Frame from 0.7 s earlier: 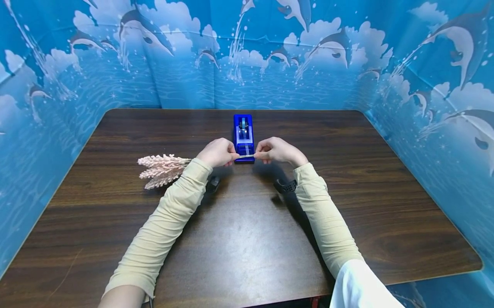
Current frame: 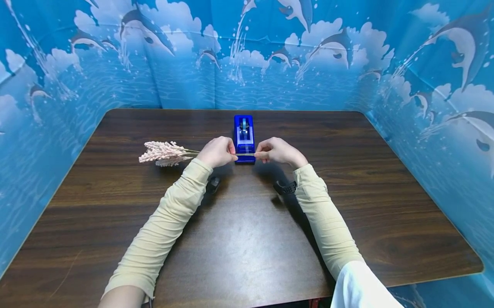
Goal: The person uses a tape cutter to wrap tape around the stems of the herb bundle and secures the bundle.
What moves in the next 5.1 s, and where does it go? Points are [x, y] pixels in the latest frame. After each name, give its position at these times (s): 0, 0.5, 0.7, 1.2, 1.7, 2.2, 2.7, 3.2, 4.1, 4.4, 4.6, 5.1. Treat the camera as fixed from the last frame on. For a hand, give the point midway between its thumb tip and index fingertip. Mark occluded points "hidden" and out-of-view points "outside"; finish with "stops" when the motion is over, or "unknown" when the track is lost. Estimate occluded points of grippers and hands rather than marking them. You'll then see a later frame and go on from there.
right hand: [251, 158] [251, 158] [251, 157] [251, 155] [248, 151] [250, 154] [249, 153] [247, 149] [246, 148] [243, 147] [241, 147] [236, 150]

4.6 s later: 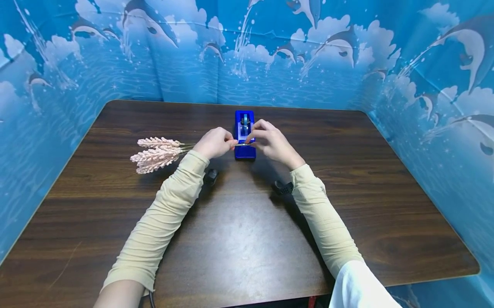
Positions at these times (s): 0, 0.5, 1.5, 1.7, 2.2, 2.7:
pale pink herb bundle: [178, 150] [177, 145] [203, 122] [206, 120] [211, 128] [210, 139]
left hand: [229, 146] [227, 147] [220, 133] [214, 132] [206, 139] [203, 149]
right hand: [245, 143] [239, 147] [230, 147] [223, 148] [203, 166] [203, 178]

